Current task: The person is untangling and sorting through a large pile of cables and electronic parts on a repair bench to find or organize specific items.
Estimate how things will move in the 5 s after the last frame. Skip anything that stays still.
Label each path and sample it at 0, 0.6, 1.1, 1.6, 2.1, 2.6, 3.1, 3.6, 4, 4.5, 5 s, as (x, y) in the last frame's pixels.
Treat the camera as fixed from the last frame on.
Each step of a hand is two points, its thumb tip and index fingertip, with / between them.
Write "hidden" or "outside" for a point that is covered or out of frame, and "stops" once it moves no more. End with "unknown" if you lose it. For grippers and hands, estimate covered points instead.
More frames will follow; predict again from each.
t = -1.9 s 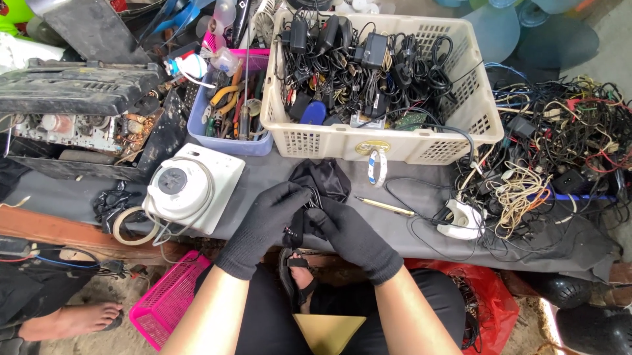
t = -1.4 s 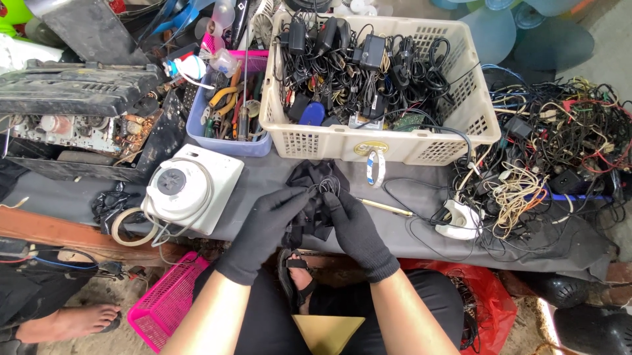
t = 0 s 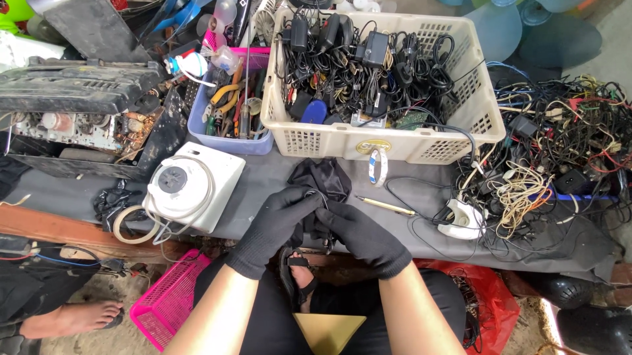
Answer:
coiled thin black cable: (320, 203) (318, 205) (333, 224) (351, 219) (362, 221) (362, 203) (362, 193) (366, 174) (403, 158) (411, 164) (407, 158)
black cloth rag: (319, 184) (319, 182) (324, 178) (325, 180) (326, 181) (328, 181) (329, 200) (336, 191) (332, 175) stops
left hand: (322, 195)/(328, 197) (320, 192)/(324, 190) (338, 225)/(353, 206) (329, 217)/(337, 213) (341, 228)/(345, 210) (363, 209)/(362, 207) (362, 189)/(364, 189) (346, 157)/(351, 164) (388, 169)/(379, 169) (393, 164)/(389, 176) (388, 163)/(387, 174)
right hand: (302, 208)/(301, 210) (304, 220)/(309, 209) (338, 245)/(323, 223) (353, 221)/(344, 213) (369, 222)/(356, 213) (372, 216)/(360, 194) (368, 207)/(358, 194) (375, 180)/(369, 170) (413, 164)/(412, 160) (422, 170)/(420, 169) (416, 164)/(411, 164)

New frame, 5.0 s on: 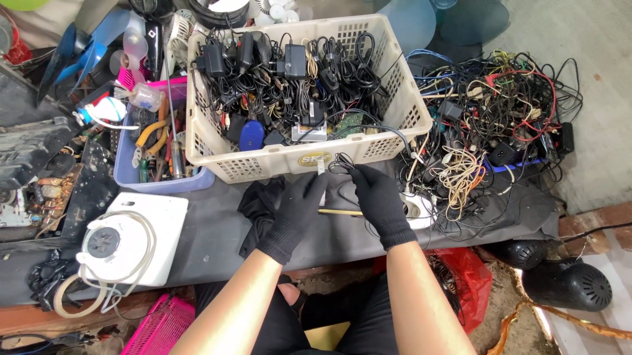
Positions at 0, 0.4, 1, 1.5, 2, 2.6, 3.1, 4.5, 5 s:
coiled thin black cable: (345, 166) (339, 183) (317, 189) (313, 200) (320, 201) (304, 198) (308, 200) (312, 198) (309, 204)
white and blue tape roll: (322, 180) (313, 168) (306, 191) (297, 200) (267, 214) (296, 224) stops
left hand: (325, 176)/(328, 185) (316, 175)/(315, 172) (310, 202)/(308, 199) (304, 208)/(297, 202) (285, 235)/(278, 217) (286, 250)/(280, 231) (286, 251)/(281, 233) (290, 246)/(288, 232) (291, 245)/(291, 234)
right hand: (353, 171)/(351, 170) (348, 186)/(348, 185) (325, 196)/(324, 191) (320, 208)/(318, 201) (327, 204)/(327, 198) (314, 205)/(310, 194) (321, 209)/(317, 195) (325, 209)/(320, 195) (321, 214)/(316, 200)

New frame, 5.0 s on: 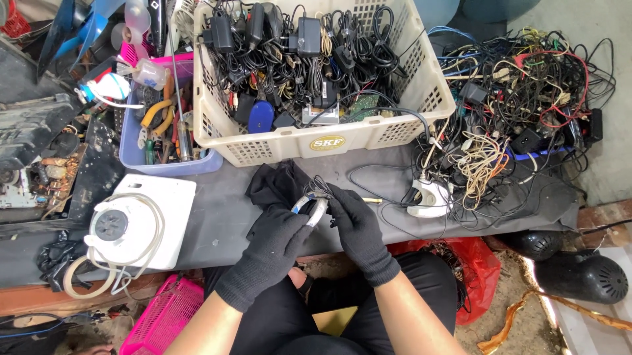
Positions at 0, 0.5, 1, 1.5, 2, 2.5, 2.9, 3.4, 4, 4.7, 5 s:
coiled thin black cable: (322, 189) (315, 192) (310, 197) (308, 201) (314, 200) (310, 202) (309, 201) (301, 208) (304, 217) (309, 213) (303, 213)
white and blue tape roll: (310, 210) (306, 212) (304, 215) (301, 219) (303, 215) (302, 218) (302, 220) (303, 233) (295, 237) (296, 233) (292, 232)
left hand: (302, 231)/(301, 219) (301, 232)/(302, 222) (304, 232)/(306, 225) (304, 234)/(308, 229) (300, 234)/(305, 230) (297, 234)/(304, 231) (297, 237)/(301, 235) (304, 216)/(302, 189) (303, 247)/(305, 206) (301, 232)/(309, 204) (304, 230)/(306, 203)
right hand: (334, 200)/(329, 185) (328, 206)/(323, 189) (327, 219)/(316, 192) (325, 225)/(315, 198) (324, 207)/(320, 224) (319, 214)/(306, 203) (322, 207)/(328, 229) (311, 206)/(302, 214) (308, 216)/(298, 219) (308, 215)/(304, 201) (306, 220)/(299, 201)

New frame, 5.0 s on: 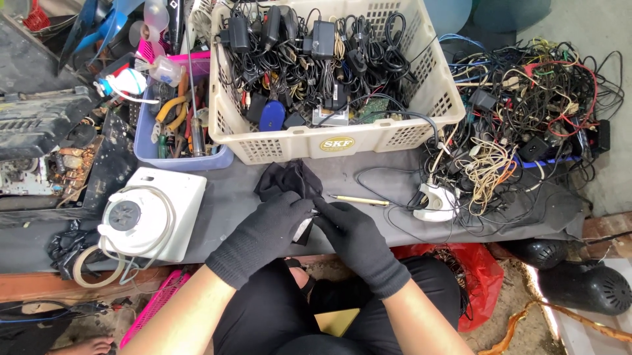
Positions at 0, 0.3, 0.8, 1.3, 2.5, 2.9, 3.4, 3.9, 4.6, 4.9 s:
coiled thin black cable: (314, 211) (316, 211) (315, 212) (316, 221) (309, 213) (307, 219) (301, 220) (294, 215) (299, 211) (303, 209)
white and blue tape roll: (302, 230) (303, 234) (306, 235) (313, 246) (304, 226) (306, 253) (317, 251) (308, 244) (317, 231) (312, 229)
left hand: (313, 228)/(316, 202) (316, 231)/(320, 196) (309, 228)/(316, 202) (306, 235)/(315, 213) (320, 227)/(320, 202) (312, 232)/(314, 206) (310, 228)/(317, 210) (305, 222)/(312, 209) (307, 213)/(313, 201) (307, 211)/(313, 195)
right hand: (317, 218)/(312, 198) (327, 226)/(315, 203) (328, 230)/(318, 216) (324, 234)/(319, 226) (316, 210)/(309, 225) (314, 218)/(310, 231) (311, 222)/(307, 237) (315, 237)/(308, 210) (323, 226)/(318, 214) (329, 222)/(320, 213)

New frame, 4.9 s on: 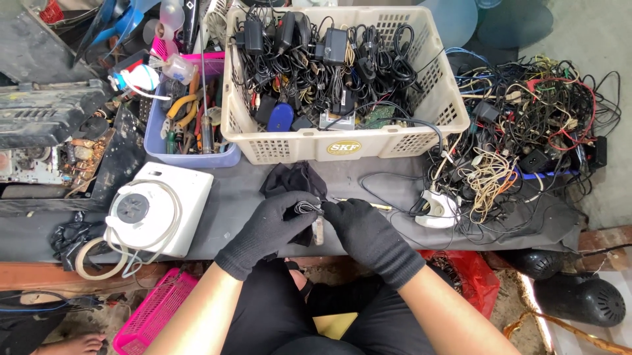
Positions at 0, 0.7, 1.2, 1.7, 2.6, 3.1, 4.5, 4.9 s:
coiled thin black cable: (309, 208) (317, 212) (315, 216) (313, 217) (317, 203) (319, 209) (322, 217) (325, 220)
white and blue tape roll: (318, 229) (313, 229) (314, 234) (314, 238) (318, 220) (315, 215) (314, 234) (318, 229)
left hand: (314, 211)/(320, 195) (311, 221)/(325, 188) (323, 228)/(321, 203) (318, 223)/(326, 196) (315, 205)/(320, 189) (317, 214)/(324, 195) (318, 223)/(317, 214) (320, 225)/(321, 214)
right hand: (334, 223)/(325, 213) (327, 228)/(324, 220) (324, 229)/(329, 224) (323, 229)/(328, 226) (324, 205)/(316, 196) (327, 206)/(323, 210) (335, 227)/(328, 221) (330, 222)/(328, 225)

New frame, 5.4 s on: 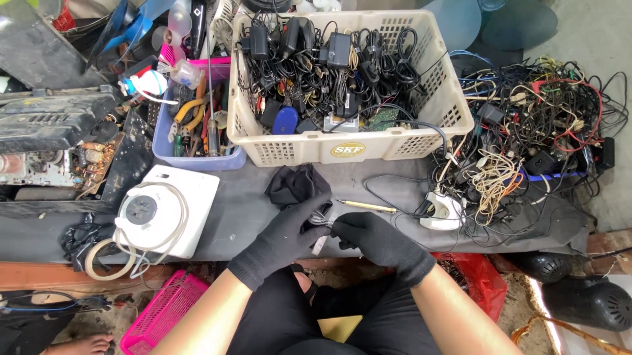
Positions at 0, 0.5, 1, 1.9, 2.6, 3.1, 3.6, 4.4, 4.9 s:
coiled thin black cable: (322, 220) (320, 218) (320, 224) (319, 227) (317, 219) (317, 218) (327, 214) (334, 185) (337, 177)
white and blue tape roll: (323, 233) (325, 228) (326, 226) (328, 202) (322, 190) (321, 189) (334, 186) (334, 214) (326, 209)
left hand: (328, 227)/(331, 189) (327, 230)/(321, 201) (310, 234)/(321, 232) (328, 200)/(332, 204) (316, 192)/(323, 197) (317, 187)/(322, 201) (322, 202)/(322, 215) (322, 232)/(324, 223) (318, 234)/(318, 213)
right hand: (332, 222)/(330, 237) (318, 223)/(318, 238) (325, 229)/(325, 244) (325, 221)/(335, 238) (329, 222)/(327, 226) (328, 221)/(325, 222) (333, 214)/(334, 222) (348, 200)/(343, 199) (345, 190)/(340, 198)

